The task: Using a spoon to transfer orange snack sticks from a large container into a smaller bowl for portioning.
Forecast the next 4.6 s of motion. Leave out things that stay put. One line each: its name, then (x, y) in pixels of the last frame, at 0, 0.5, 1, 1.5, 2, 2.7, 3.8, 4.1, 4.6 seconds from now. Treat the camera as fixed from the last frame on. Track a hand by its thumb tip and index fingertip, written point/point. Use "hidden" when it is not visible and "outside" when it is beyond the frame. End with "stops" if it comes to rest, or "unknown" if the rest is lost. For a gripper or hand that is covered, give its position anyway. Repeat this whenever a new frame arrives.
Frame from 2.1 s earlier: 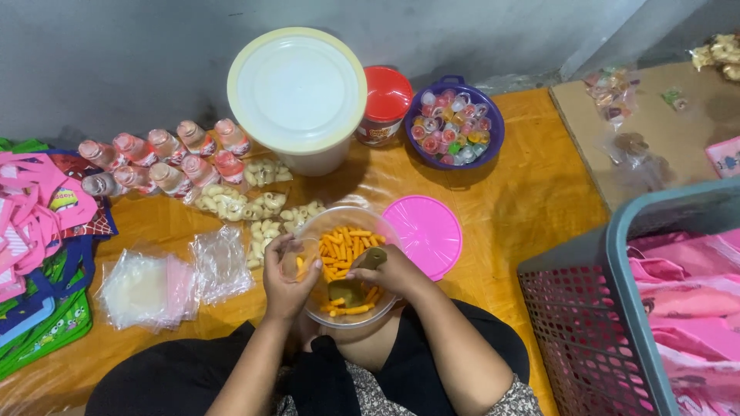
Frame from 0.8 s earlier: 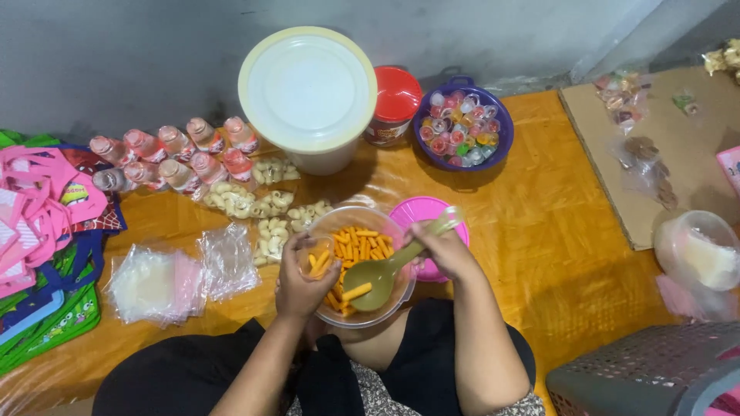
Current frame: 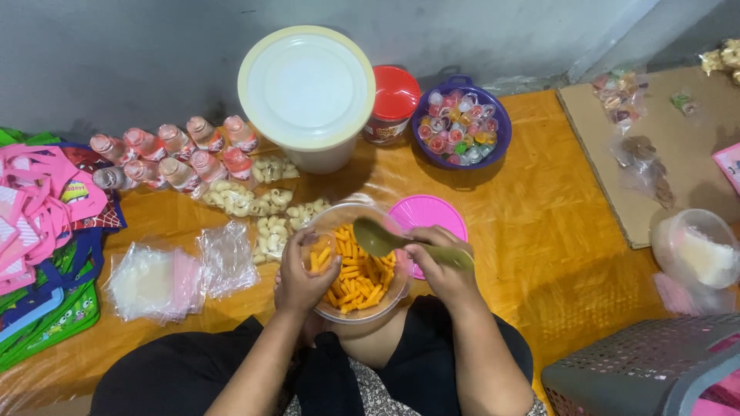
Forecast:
olive green plastic spoon: (404, 244) (369, 273) (394, 263) (417, 232) (396, 244) (367, 272) (412, 239) (388, 256) (405, 252)
left hand: (338, 262)/(311, 230) (334, 255)/(306, 230) (328, 256)/(293, 230) (344, 266)/(307, 232) (347, 263)/(317, 231) (334, 255)/(301, 230) (341, 264)/(307, 232) stops
right hand: (407, 241)/(407, 236) (364, 275)/(362, 271) (401, 230)/(403, 236) (447, 202)/(436, 214) (403, 265)/(404, 257) (366, 267)/(366, 263) (443, 211)/(432, 223) (398, 250)/(397, 259) (418, 253)/(413, 258)

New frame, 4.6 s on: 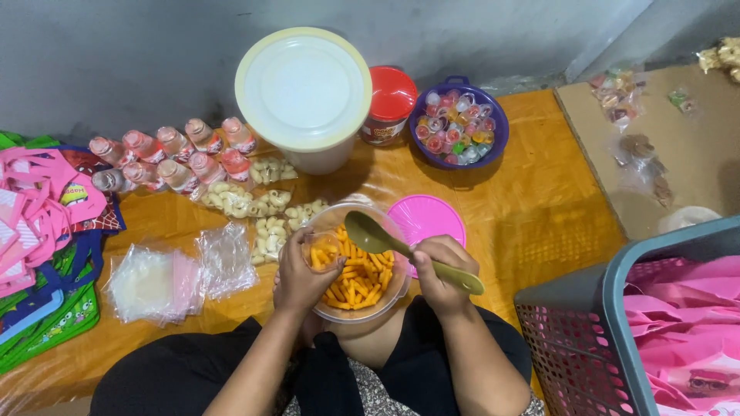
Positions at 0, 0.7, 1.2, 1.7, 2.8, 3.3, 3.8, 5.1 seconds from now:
olive green plastic spoon: (402, 248) (365, 274) (365, 275) (375, 271) (389, 247) (367, 266) (361, 275) (385, 251)
small clear plastic bag of orange snack sticks: (323, 253) (311, 250) (311, 250) (309, 252) (324, 252) (311, 250) stops
left hand: (342, 265)/(309, 231) (326, 247)/(307, 231) (326, 247)/(304, 229) (331, 253)/(297, 230) (345, 261)/(314, 234) (329, 250)/(300, 232) (327, 248)/(299, 232) (326, 250)/(293, 233)
right hand: (415, 250)/(411, 255) (353, 269)/(355, 270) (357, 281)/(355, 274) (379, 250)/(378, 251) (397, 259)/(390, 254) (363, 265)/(366, 257) (347, 272)/(352, 271) (383, 241)/(382, 239)

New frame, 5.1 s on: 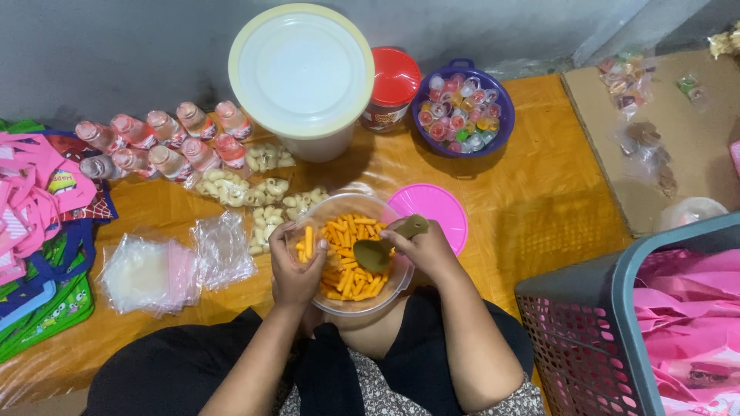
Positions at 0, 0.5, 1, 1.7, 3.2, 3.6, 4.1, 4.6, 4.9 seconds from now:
olive green plastic spoon: (386, 244) (367, 260) (389, 256) (411, 217) (363, 267) (366, 263) (397, 246) (418, 213) (399, 231)
small clear plastic bag of orange snack sticks: (305, 244) (306, 244) (305, 247) (316, 247) (314, 247) (312, 246) (305, 249) (306, 244) (322, 247)
left hand: (325, 243)/(292, 225) (325, 245)/(292, 226) (319, 245)/(286, 227) (345, 256)/(301, 226) (328, 240)/(313, 232) (331, 245)/(300, 227) (327, 246)/(288, 232) (327, 248)/(289, 237) (347, 254)/(310, 235)
right hand: (385, 234)/(384, 231) (356, 258)/(363, 254) (393, 236)/(395, 236) (436, 199)/(426, 206) (354, 263)/(354, 262) (355, 256)/(359, 264) (410, 212)/(408, 223) (450, 189)/(434, 201) (426, 220)/(414, 225)

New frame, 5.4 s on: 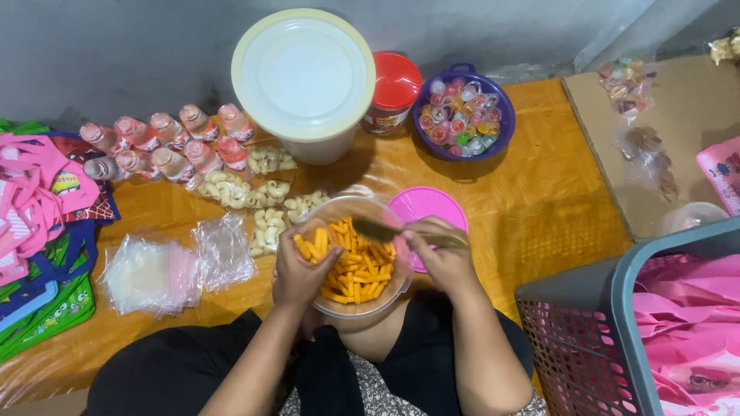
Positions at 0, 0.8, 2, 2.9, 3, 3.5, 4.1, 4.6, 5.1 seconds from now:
olive green plastic spoon: (402, 235) (375, 264) (403, 235) (358, 262) (357, 261) (396, 230) (414, 229) (373, 260) (372, 263)
small clear plastic bag of orange snack sticks: (314, 245) (308, 244) (315, 243) (312, 249) (308, 250) (316, 253) (328, 257) (318, 251) (300, 245)
left hand: (344, 250)/(303, 231) (332, 244)/(295, 230) (333, 245)/(308, 232) (313, 246)/(293, 233) (309, 248)/(279, 233) (345, 271)/(305, 238) (351, 267)/(318, 234) (334, 253)/(298, 228) (293, 243)/(257, 223)
right hand: (406, 233)/(402, 233) (379, 236)/(378, 243) (404, 230)/(403, 232) (353, 250)/(352, 250) (352, 253)/(351, 253) (416, 209)/(408, 215) (416, 236)/(412, 230) (361, 256)/(369, 254) (361, 251)/(369, 257)

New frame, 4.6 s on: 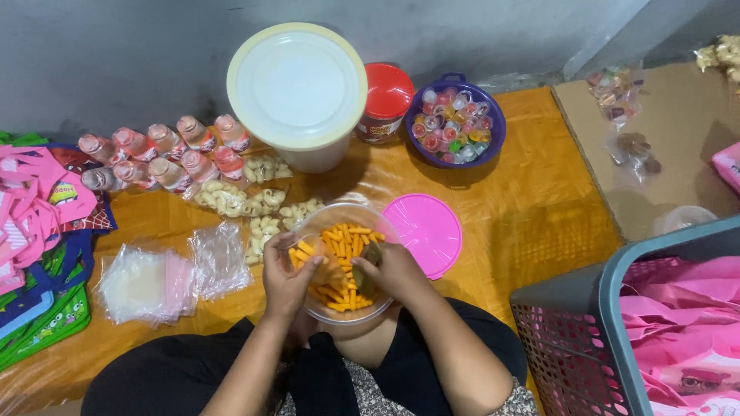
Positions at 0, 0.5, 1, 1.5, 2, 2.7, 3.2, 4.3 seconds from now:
olive green plastic spoon: (367, 266) (365, 261) (357, 261) (357, 261) (354, 263) (367, 246) (346, 255) (351, 257)
small clear plastic bag of orange snack sticks: (311, 258) (293, 252) stops
left hand: (328, 259)/(292, 235) (286, 250)/(251, 231) (291, 252)/(255, 232) (283, 253)/(247, 232) stops
right hand: (355, 262)/(362, 260) (354, 257)/(363, 263) (344, 260)/(351, 263) (355, 276)/(355, 268) (354, 270)/(355, 266) (354, 255)/(357, 253) (340, 266)/(339, 263) (344, 256)/(345, 260)

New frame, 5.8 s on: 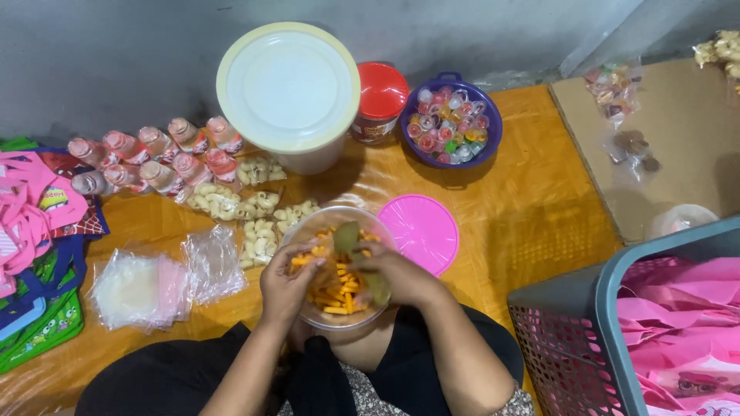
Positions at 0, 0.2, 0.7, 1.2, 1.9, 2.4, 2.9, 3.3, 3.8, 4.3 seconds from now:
olive green plastic spoon: (360, 261) (359, 289) (363, 357) stops
small clear plastic bag of orange snack sticks: (314, 265) (314, 270) (338, 266) (335, 272) (335, 277) (332, 277) (333, 283) stops
left hand: (325, 261)/(312, 251) (319, 263)/(313, 265) (343, 319)/(292, 236) (351, 302)/(336, 254) (353, 321)/(347, 252) (343, 296)/(335, 258) (338, 294)/(352, 263) (337, 283)/(344, 265) (332, 272)/(335, 260) (323, 269)/(331, 260)
right hand: (355, 304)/(344, 266) (369, 349)/(344, 271) (351, 283)/(344, 248) (351, 274)/(348, 238) (355, 276)/(349, 243) (358, 278)/(353, 256) (352, 291)/(355, 283) (352, 284)/(352, 269) (349, 277)/(355, 249) (356, 268)/(357, 264)

